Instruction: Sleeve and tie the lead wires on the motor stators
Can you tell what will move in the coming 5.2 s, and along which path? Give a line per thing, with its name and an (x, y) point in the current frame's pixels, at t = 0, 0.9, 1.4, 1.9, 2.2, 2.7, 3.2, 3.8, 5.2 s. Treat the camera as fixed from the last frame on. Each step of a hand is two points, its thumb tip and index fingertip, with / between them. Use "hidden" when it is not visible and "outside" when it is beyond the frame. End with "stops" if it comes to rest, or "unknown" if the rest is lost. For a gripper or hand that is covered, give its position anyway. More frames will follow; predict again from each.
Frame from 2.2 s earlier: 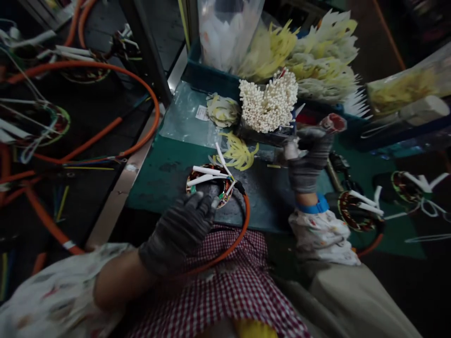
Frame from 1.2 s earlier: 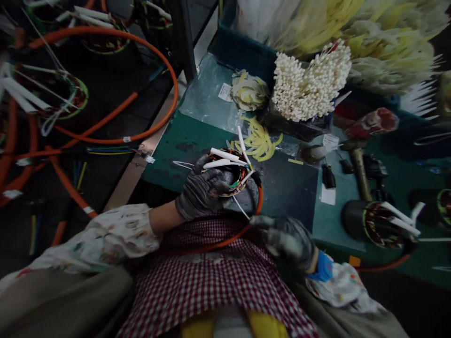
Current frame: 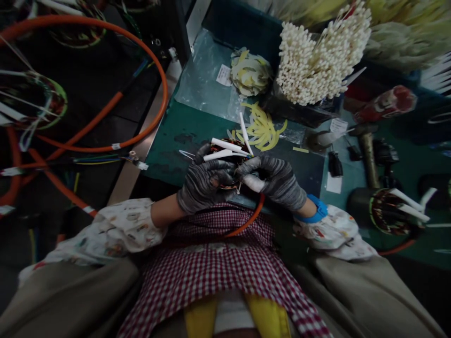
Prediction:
motor stator with orange cable: (225, 166) (225, 165) (226, 163) (221, 157) (221, 157) (221, 155) (222, 156) (220, 155) (218, 155)
thin white sleeve: hidden hidden hidden hidden hidden (258, 177) (234, 189) (233, 175) hidden
left hand: (234, 187)/(229, 180) (218, 180)/(228, 179) (207, 176)/(217, 177) (216, 173)/(220, 170) (222, 177)/(222, 174) (221, 177)/(219, 172) (226, 181)/(222, 175) (224, 179)/(225, 173) (224, 177)/(220, 171)
right hand: (240, 177)/(237, 175) (245, 154)/(245, 138) (231, 149)/(224, 134) (271, 79)/(277, 80) (276, 79)/(275, 77) (299, 155)/(294, 160) (242, 205)/(233, 203) (226, 165)/(221, 164) unknown

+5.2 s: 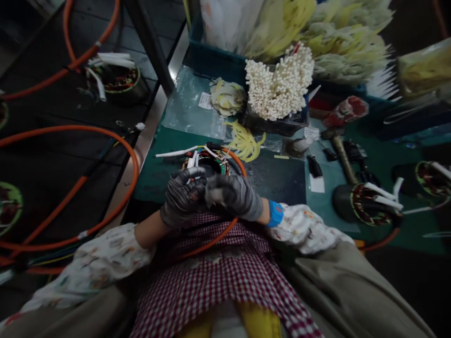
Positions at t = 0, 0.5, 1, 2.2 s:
motor stator with orange cable: (208, 171) (201, 171) (208, 170) (238, 182)
small bottle with white nozzle: (297, 146) (302, 145) (274, 172) (258, 203)
thin white sleeve: hidden (209, 198) (217, 190) hidden

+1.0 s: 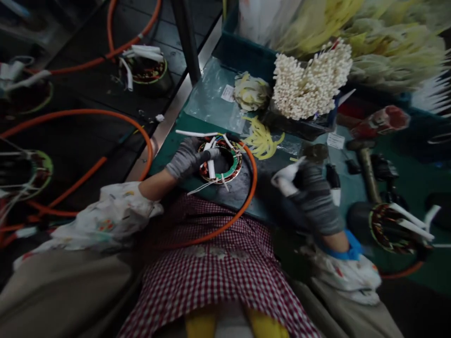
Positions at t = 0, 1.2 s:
motor stator with orange cable: (220, 161) (248, 178)
small bottle with white nozzle: (288, 173) (265, 200)
left hand: (221, 149)/(220, 141) (254, 176)/(263, 162)
right hand: (279, 175)/(283, 173) (249, 202)/(263, 210)

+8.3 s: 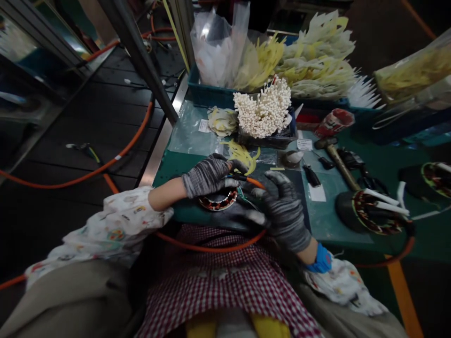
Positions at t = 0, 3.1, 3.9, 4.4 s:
motor stator with orange cable: (218, 192) (222, 191) (214, 189) (216, 202)
left hand: (238, 179)/(242, 170) (228, 184)/(238, 181) (218, 179)/(216, 171) (214, 207)/(206, 187)
right hand: (247, 199)/(249, 188) (245, 182)/(241, 171) (206, 202)/(202, 196) (213, 220)/(202, 217)

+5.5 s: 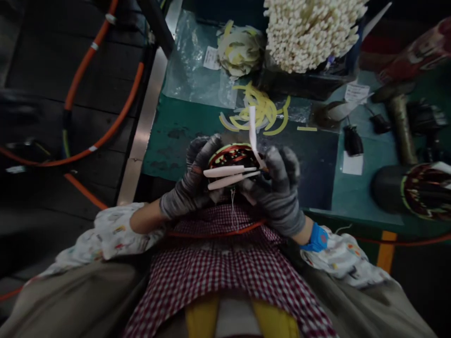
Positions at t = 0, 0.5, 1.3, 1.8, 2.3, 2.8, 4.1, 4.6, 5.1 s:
motor stator with orange cable: (235, 167) (239, 169) (252, 163) (252, 160) (230, 150) (225, 145) (229, 148) stops
thin white sleeve: hidden hidden hidden hidden hidden hidden (263, 177) (245, 173) (233, 170)
left hand: (226, 194)/(217, 143) (223, 195)/(222, 144) (243, 181)/(245, 136) (238, 174)/(246, 133) (223, 151)/(232, 132) (212, 169)/(232, 160) (234, 165)/(231, 163) (235, 169)/(231, 163) (238, 169)/(232, 164)
right hand: (241, 181)/(241, 164) (238, 182)/(257, 140) (254, 180)/(249, 166) (250, 169)/(267, 128) (229, 139)/(231, 124) (317, 77)/(340, 54) (294, 193)/(296, 200) unknown

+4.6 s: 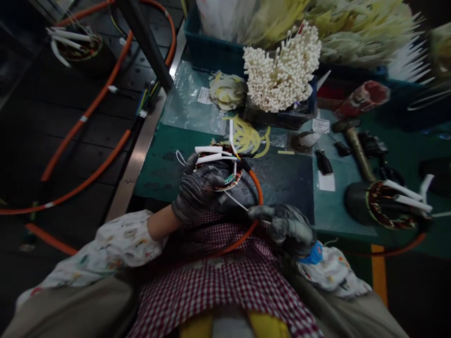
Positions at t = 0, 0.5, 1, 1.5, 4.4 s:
thin white sleeve: (235, 192) (224, 190) (231, 177) (232, 188) hidden
left hand: (226, 188)/(222, 183) (229, 188)/(223, 184) (230, 184)/(230, 178) (230, 186)/(228, 179) (214, 183)/(213, 180)

